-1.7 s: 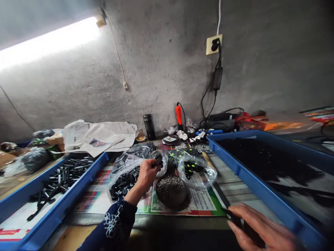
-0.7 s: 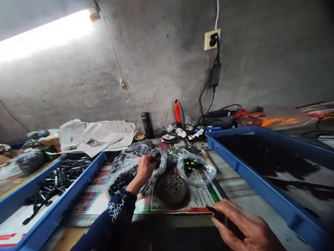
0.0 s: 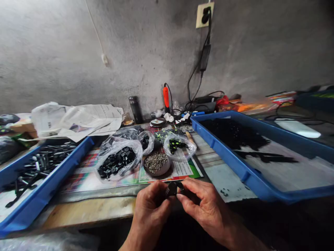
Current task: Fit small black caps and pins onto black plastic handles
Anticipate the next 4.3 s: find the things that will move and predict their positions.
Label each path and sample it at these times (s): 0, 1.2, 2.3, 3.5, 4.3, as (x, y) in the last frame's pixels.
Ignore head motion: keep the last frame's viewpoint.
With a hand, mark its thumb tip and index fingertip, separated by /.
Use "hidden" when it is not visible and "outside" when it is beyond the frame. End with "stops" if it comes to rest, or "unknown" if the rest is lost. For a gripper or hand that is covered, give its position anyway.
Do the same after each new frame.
long black plastic handle: (190, 196) (177, 225) (173, 233) (178, 242) (175, 246)
black plastic cap with stem: (172, 188) (162, 208) (162, 210) (172, 217) (173, 221)
left hand: (176, 197)/(172, 196) (170, 215)/(171, 213) (170, 217)/(170, 217) (170, 228)/(171, 239) (177, 229)/(180, 234)
right hand: (181, 192)/(179, 199) (173, 228)/(182, 242) (170, 232)/(177, 245) (171, 234)/(165, 221) (171, 238)/(164, 222)

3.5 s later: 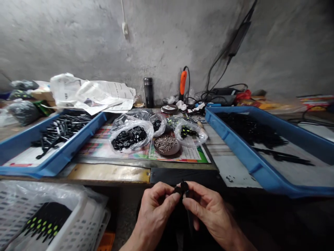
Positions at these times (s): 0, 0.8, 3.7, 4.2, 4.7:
long black plastic handle: (187, 205) (184, 208) hidden (137, 182) (160, 194)
black plastic cap with stem: (183, 187) (183, 189) hidden (139, 176) (163, 188)
round black plastic cap: hidden hidden (142, 131) (148, 167) (168, 182)
left hand: (182, 193)/(179, 202) (189, 194)/(188, 200) unknown
right hand: (181, 198)/(174, 190) (181, 201)/(174, 189) (139, 134)/(139, 132) (150, 168)/(146, 165) (172, 185)/(165, 180)

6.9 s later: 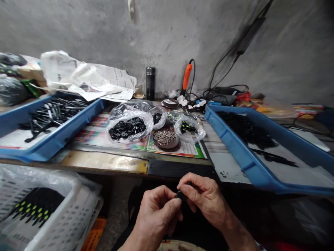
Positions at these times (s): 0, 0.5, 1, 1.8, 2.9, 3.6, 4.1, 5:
long black plastic handle: (177, 199) (173, 186) (152, 168) (153, 165) (162, 176) (163, 178) (165, 179) (172, 187)
black plastic cap with stem: (180, 194) (176, 182) (155, 164) (155, 161) (164, 171) (166, 171) (169, 172) (174, 179)
round black plastic cap: (180, 195) (176, 183) (154, 166) (154, 163) (163, 173) (164, 174) (166, 176) (173, 181)
small silver pin: hidden hidden hidden hidden (165, 174) hidden hidden (172, 181)
left hand: (186, 197)/(177, 206) (176, 185)/(171, 194) (155, 165)/(153, 176) (156, 161)/(152, 171) (167, 176)/(165, 182) (169, 178)/(166, 188) (170, 179)/(166, 190) (178, 183)/(171, 191)
right hand: (180, 184)/(180, 194) (179, 170)/(176, 175) (170, 148)/(167, 143) (172, 147)/(171, 149) (172, 174)/(168, 180) (164, 173)/(164, 179) (164, 174)/(165, 180) (174, 168)/(172, 180)

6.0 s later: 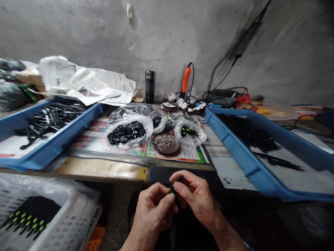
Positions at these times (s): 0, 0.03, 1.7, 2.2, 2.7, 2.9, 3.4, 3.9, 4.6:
long black plastic handle: (172, 195) (173, 196) hidden hidden (169, 170) (170, 176) (180, 189) (179, 192) (179, 194)
black plastic cap with stem: (175, 185) (176, 187) hidden hidden (172, 164) (172, 168) (183, 179) (182, 181) (183, 184)
round black plastic cap: (173, 189) (174, 190) hidden hidden (170, 168) (171, 174) (180, 184) (180, 187) (180, 190)
small silver pin: (172, 190) (174, 191) hidden hidden (169, 168) (170, 173) (179, 184) (179, 185) (179, 188)
small black and green cap: hidden hidden hidden hidden hidden (188, 155) (184, 186) (182, 189) (182, 192)
right hand: (171, 181)/(171, 185) (173, 181)/(172, 186) (189, 144)/(188, 150) (184, 133)/(183, 132) (189, 134)/(190, 134) (191, 154)/(189, 155) (183, 188)/(186, 192) (179, 188)/(185, 190) (179, 193)/(188, 186)

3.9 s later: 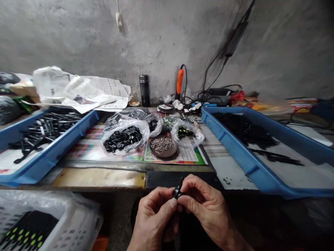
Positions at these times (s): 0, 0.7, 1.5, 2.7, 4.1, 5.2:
long black plastic handle: (176, 199) (177, 201) (182, 207) (183, 204) (172, 194) (158, 186)
black plastic cap with stem: (179, 187) (180, 190) (188, 198) (186, 193) (175, 184) (161, 179)
round black plastic cap: (177, 193) (178, 196) (184, 204) (184, 199) (173, 190) (159, 184)
small black and green cap: (179, 195) (180, 198) hidden (185, 199) (173, 191) (159, 185)
left hand: (179, 198)/(177, 196) (179, 200)/(177, 200) (180, 209)/(182, 214) (191, 206)/(185, 210) (174, 195)/(173, 198) (159, 187)/(163, 188)
right hand: (176, 194)/(183, 196) (176, 200)/(185, 191) (183, 207)/(195, 194) (187, 203)/(191, 193) (177, 196)/(180, 188) (162, 179)/(166, 159)

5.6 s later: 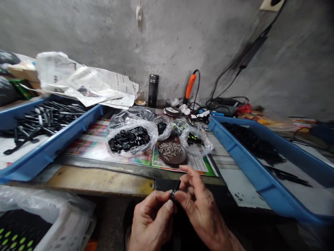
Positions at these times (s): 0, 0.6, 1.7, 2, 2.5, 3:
long black plastic handle: (173, 198) (177, 202) (177, 207) (176, 205) (175, 207) (172, 210)
black plastic cap with stem: (176, 189) (179, 193) (179, 197) (178, 194) (177, 196) (175, 198)
round black plastic cap: (173, 195) (178, 198) (177, 203) (176, 200) (176, 203) (173, 205)
small black and green cap: (173, 196) (177, 198) (177, 203) (176, 199) (175, 203) (173, 205)
left hand: (179, 202)/(176, 203) (180, 204)/(176, 203) (182, 213)/(177, 208) (183, 211)/(179, 209) (181, 213)/(176, 209) (175, 213)/(170, 211)
right hand: (180, 191)/(182, 170) (181, 203)/(181, 202) (181, 208)/(179, 204) (179, 201)/(180, 208) (178, 205)/(178, 208) (177, 210)/(177, 210)

